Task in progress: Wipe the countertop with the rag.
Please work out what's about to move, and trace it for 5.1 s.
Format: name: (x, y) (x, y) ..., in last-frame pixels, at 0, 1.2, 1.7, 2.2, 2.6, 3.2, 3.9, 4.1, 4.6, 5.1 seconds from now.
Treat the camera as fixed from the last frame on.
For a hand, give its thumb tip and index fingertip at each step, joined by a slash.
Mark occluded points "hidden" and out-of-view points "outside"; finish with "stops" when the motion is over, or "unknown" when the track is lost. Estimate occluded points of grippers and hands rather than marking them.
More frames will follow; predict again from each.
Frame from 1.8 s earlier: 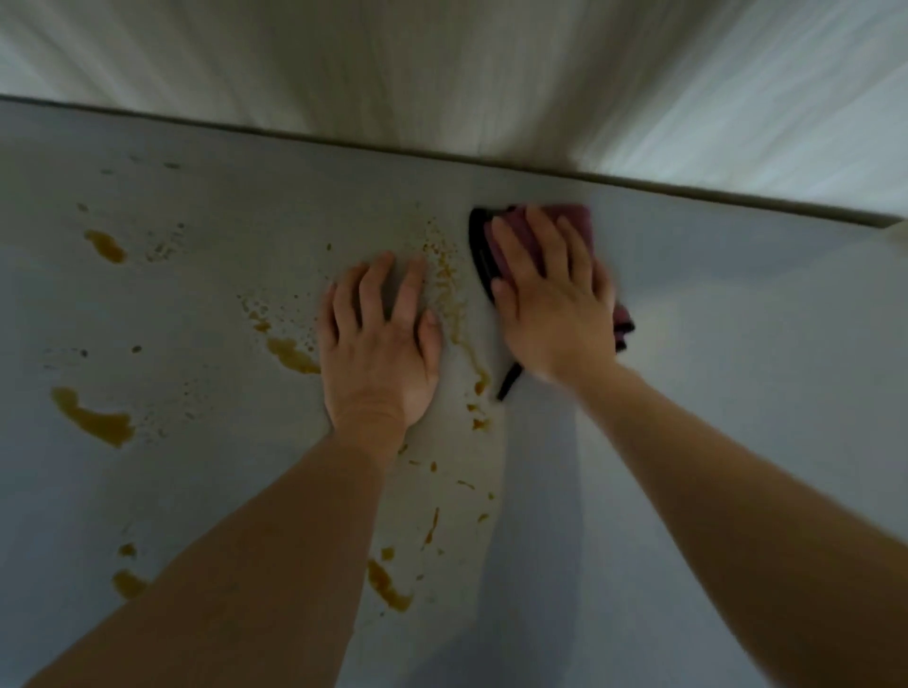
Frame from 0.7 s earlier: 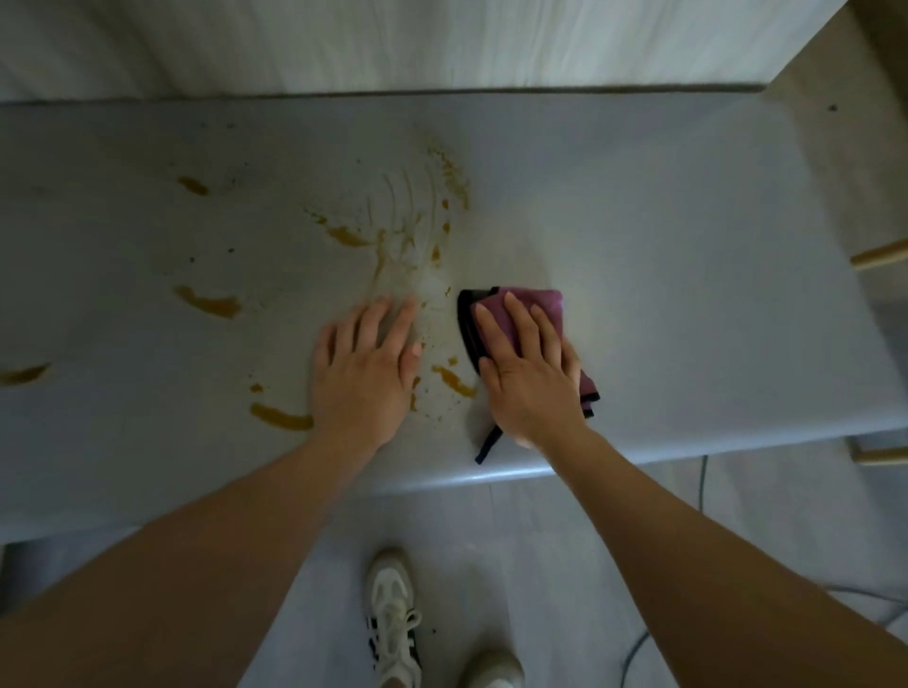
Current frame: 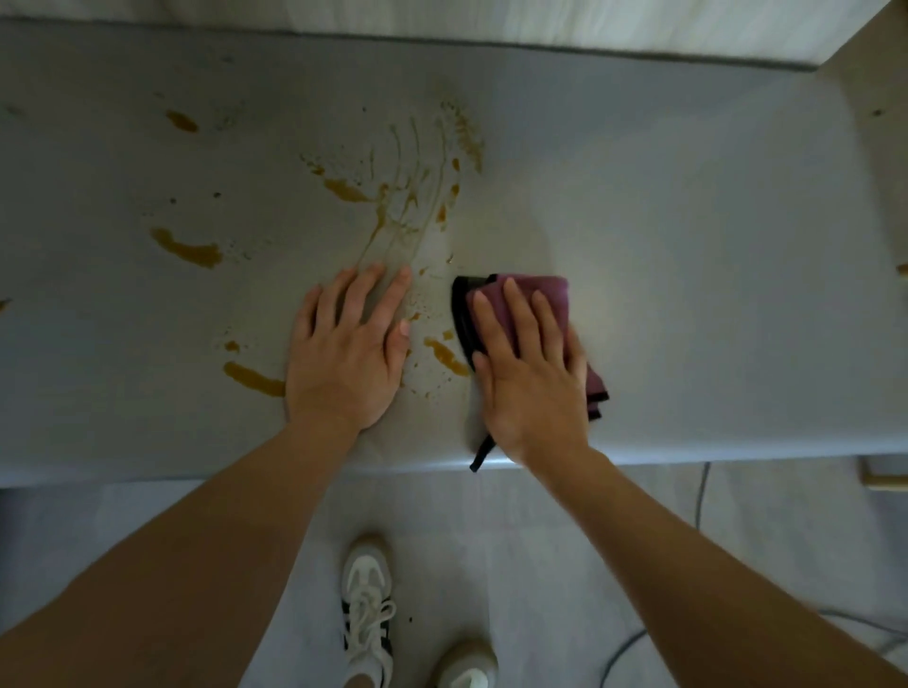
purple rag with black trim: (526, 348) (499, 365) (431, 398) (425, 380) (468, 341) (419, 341) (414, 338) (411, 344) (415, 340) (436, 193)
left hand: (398, 319)/(393, 270) (397, 320)/(392, 271) (364, 325)/(368, 280) (245, 335)/(254, 286) (251, 335)/(257, 283) (249, 333)/(255, 278) (248, 336)/(253, 280) (256, 322)/(260, 279) (457, 318)/(436, 267) (471, 165)/(457, 117)
right hand: (480, 355)/(482, 305) (453, 377)/(448, 323) (379, 390)/(394, 330) (378, 365)/(402, 310) (424, 324)/(446, 270) (373, 326)/(394, 267) (364, 329)/(384, 270) (413, 299)/(401, 271) (553, 289)/(536, 260) (552, 249)/(547, 218)

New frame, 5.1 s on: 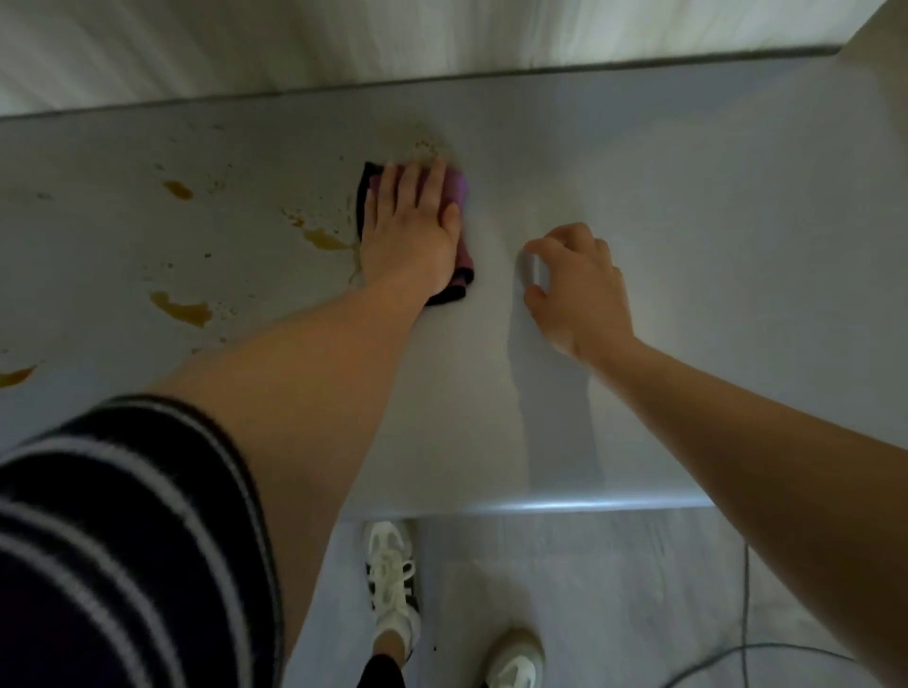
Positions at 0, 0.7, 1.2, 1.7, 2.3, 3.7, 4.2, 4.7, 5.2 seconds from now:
purple rag with black trim: (416, 233) (443, 172) (439, 138) (437, 131) (357, 127) (377, 165) (373, 193) (362, 261) (343, 287)
left hand: (447, 203)/(431, 156) (474, 144)/(466, 101) (468, 114)/(469, 74) (469, 107)/(463, 65) (378, 89)/(378, 77) (397, 141)/(398, 112) (395, 175)/(400, 147) (387, 245)/(390, 214) (368, 272)/(373, 251)
right hand: (531, 283)/(526, 250) (521, 279)/(530, 242) (523, 190)/(532, 144) (521, 190)/(529, 148) (463, 142)/(458, 113) (439, 175)/(445, 158) (458, 210)/(464, 188) (433, 242)/(433, 213) (437, 248)/(441, 217)

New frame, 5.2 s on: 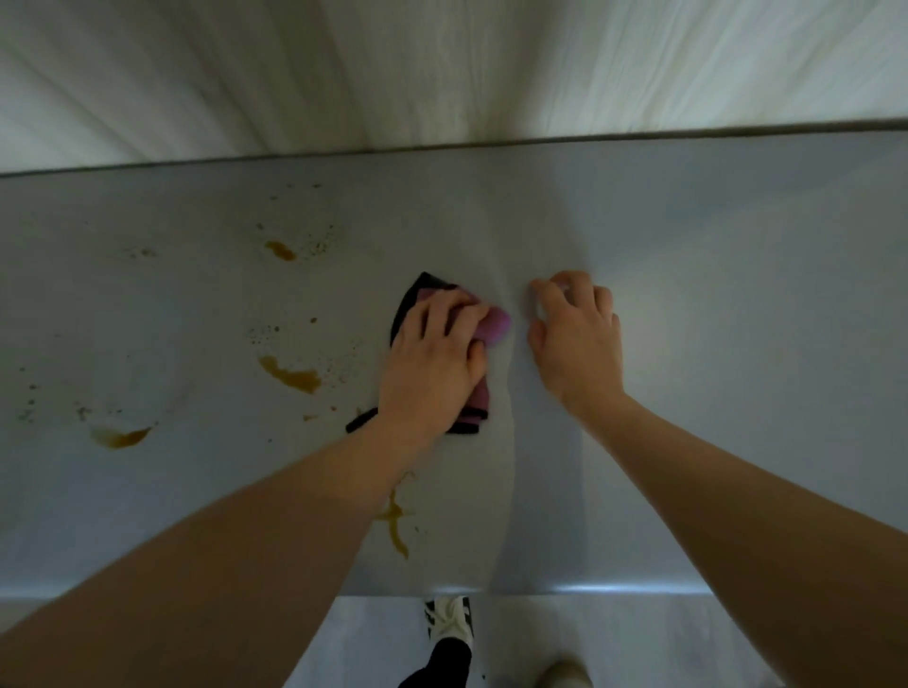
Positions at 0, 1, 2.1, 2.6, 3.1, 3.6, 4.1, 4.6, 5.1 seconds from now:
purple rag with black trim: (444, 353) (419, 417) (385, 487) (344, 449) (337, 400) (362, 426) (367, 255) (381, 194) (299, 195)
left hand: (473, 342)/(471, 316) (442, 404)/(432, 378) (407, 472)/(399, 434) (369, 435)/(353, 390) (363, 378)/(339, 336) (391, 413)/(384, 359) (392, 236)/(387, 188) (408, 171)/(405, 124) (316, 169)/(318, 155)
right hand: (541, 319)/(541, 286) (529, 386)/(513, 353) (520, 475)/(501, 434) (484, 457)/(469, 419) (447, 423)/(435, 386) (450, 404)/(445, 373) (440, 302)/(439, 275) (425, 256)/(438, 229) (386, 221)/(392, 186)

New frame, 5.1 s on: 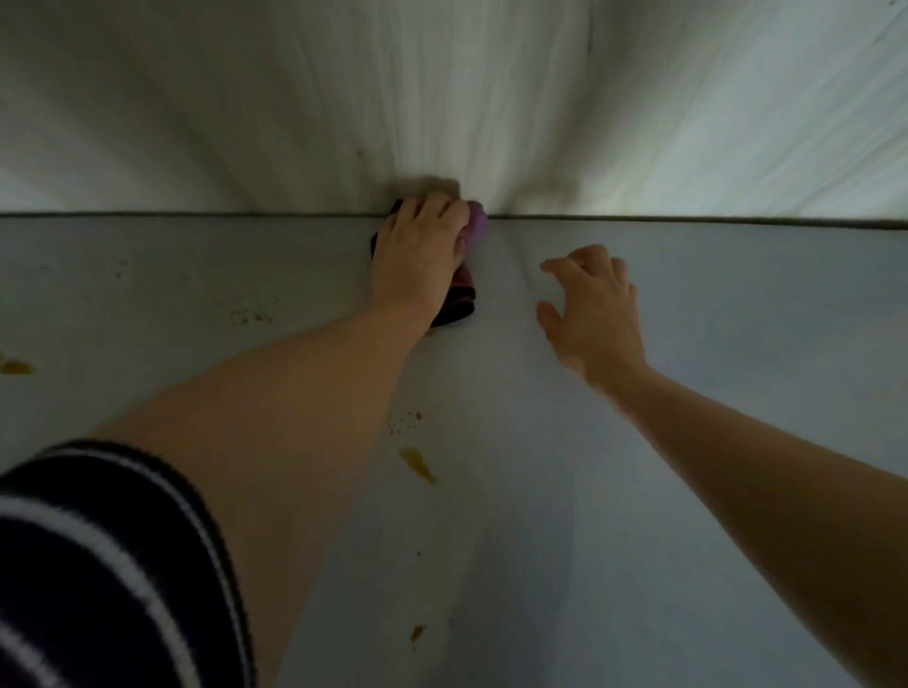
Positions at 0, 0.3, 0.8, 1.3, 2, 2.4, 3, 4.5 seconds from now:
purple rag with black trim: (430, 260) (396, 261) (374, 260) (416, 269) (404, 269) (445, 329) (431, 349) (482, 551)
left hand: (455, 234)/(455, 218) (422, 232)/(405, 202) (394, 235)/(385, 206) (435, 249)/(435, 214) (431, 244)/(421, 207) (474, 318)/(470, 281) (461, 342)/(454, 302) (520, 549)/(498, 488)
right hand: (541, 299)/(544, 260) (516, 297)/(520, 263) (514, 299)/(520, 275) (522, 306)/(522, 275) (518, 327)/(525, 293) (530, 357)/(532, 323) (528, 403)/(531, 361) (563, 535)/(551, 486)

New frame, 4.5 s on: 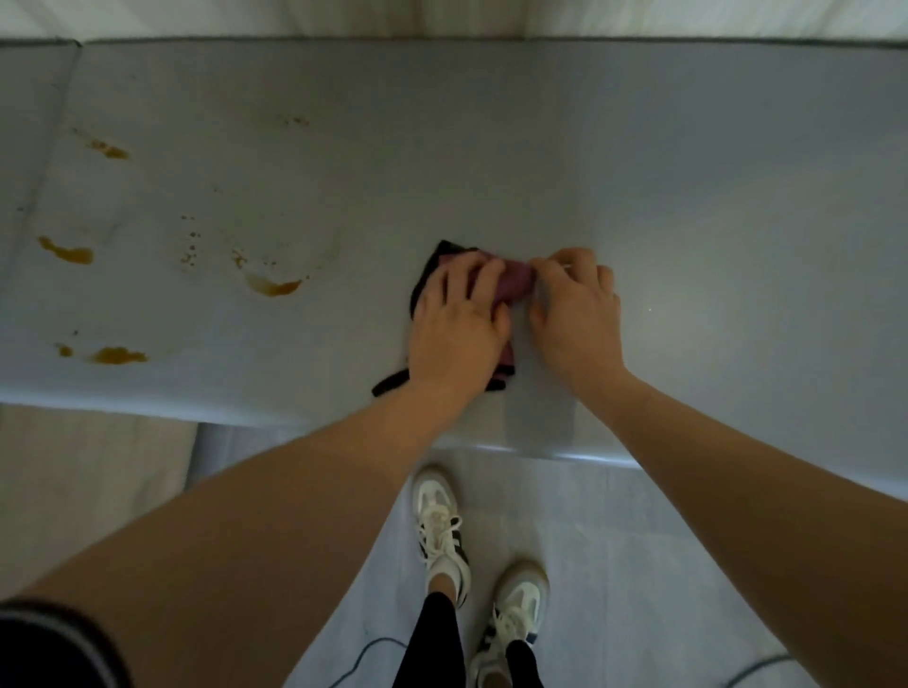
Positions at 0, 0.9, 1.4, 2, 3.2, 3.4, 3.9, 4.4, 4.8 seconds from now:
purple rag with black trim: (468, 315) (397, 338) (389, 365) (434, 413) (378, 371) (451, 328) (363, 260) (362, 233) (349, 241)
left hand: (498, 307)/(487, 270) (424, 331)/(407, 291) (417, 358)/(404, 316) (404, 372)/(413, 339) (323, 395)/(338, 359) (296, 378)/(314, 347) (226, 346)/(241, 315) (224, 334)/(244, 309) (236, 223)/(251, 205)
right hand: (536, 297)/(532, 263) (549, 343)/(528, 303) (545, 372)/(523, 327) (456, 374)/(466, 332) (358, 378)/(333, 324) (447, 334)/(433, 280) (364, 272)/(332, 219) (372, 251)/(328, 193) (360, 245)/(317, 199)

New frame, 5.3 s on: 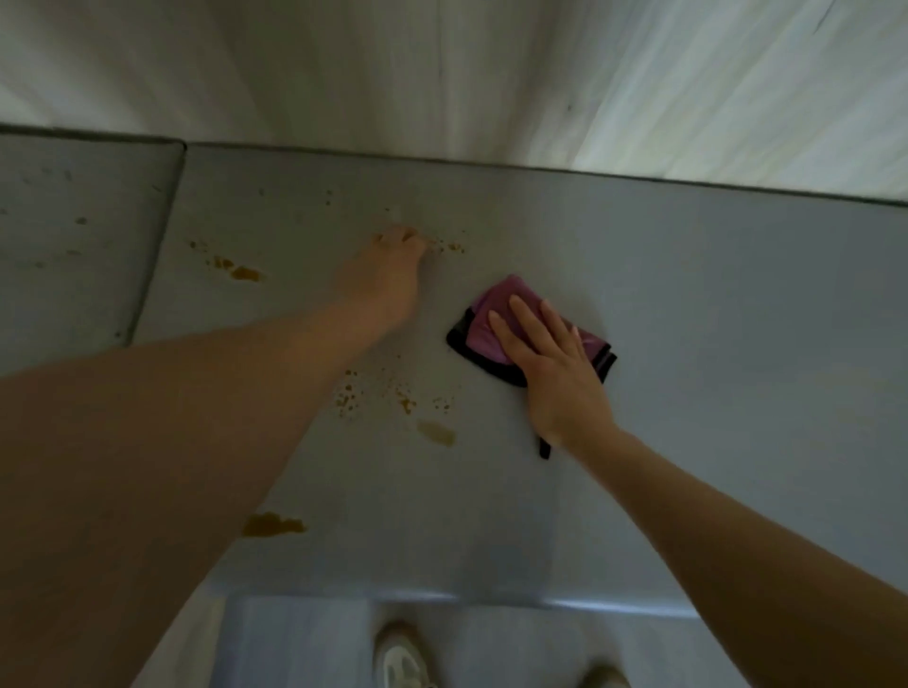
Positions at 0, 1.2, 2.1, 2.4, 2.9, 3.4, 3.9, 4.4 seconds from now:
purple rag with black trim: (525, 342) (592, 211) (502, 189) (543, 190) (455, 182) (435, 205) (453, 222) (454, 215)
left hand: (397, 269)/(419, 234) (399, 226)/(403, 190) (410, 239)/(409, 199) (408, 232)/(409, 195) (326, 262)/(330, 213) (332, 272)/(331, 214) (336, 269)/(330, 212) (328, 270)/(327, 216)
right hand: (538, 359)/(503, 295) (595, 237)/(581, 167) (480, 188)/(460, 162) (557, 211)/(523, 170) (459, 187)/(429, 156) (447, 214)/(414, 176) (465, 232)/(424, 196) (469, 229)/(429, 191)

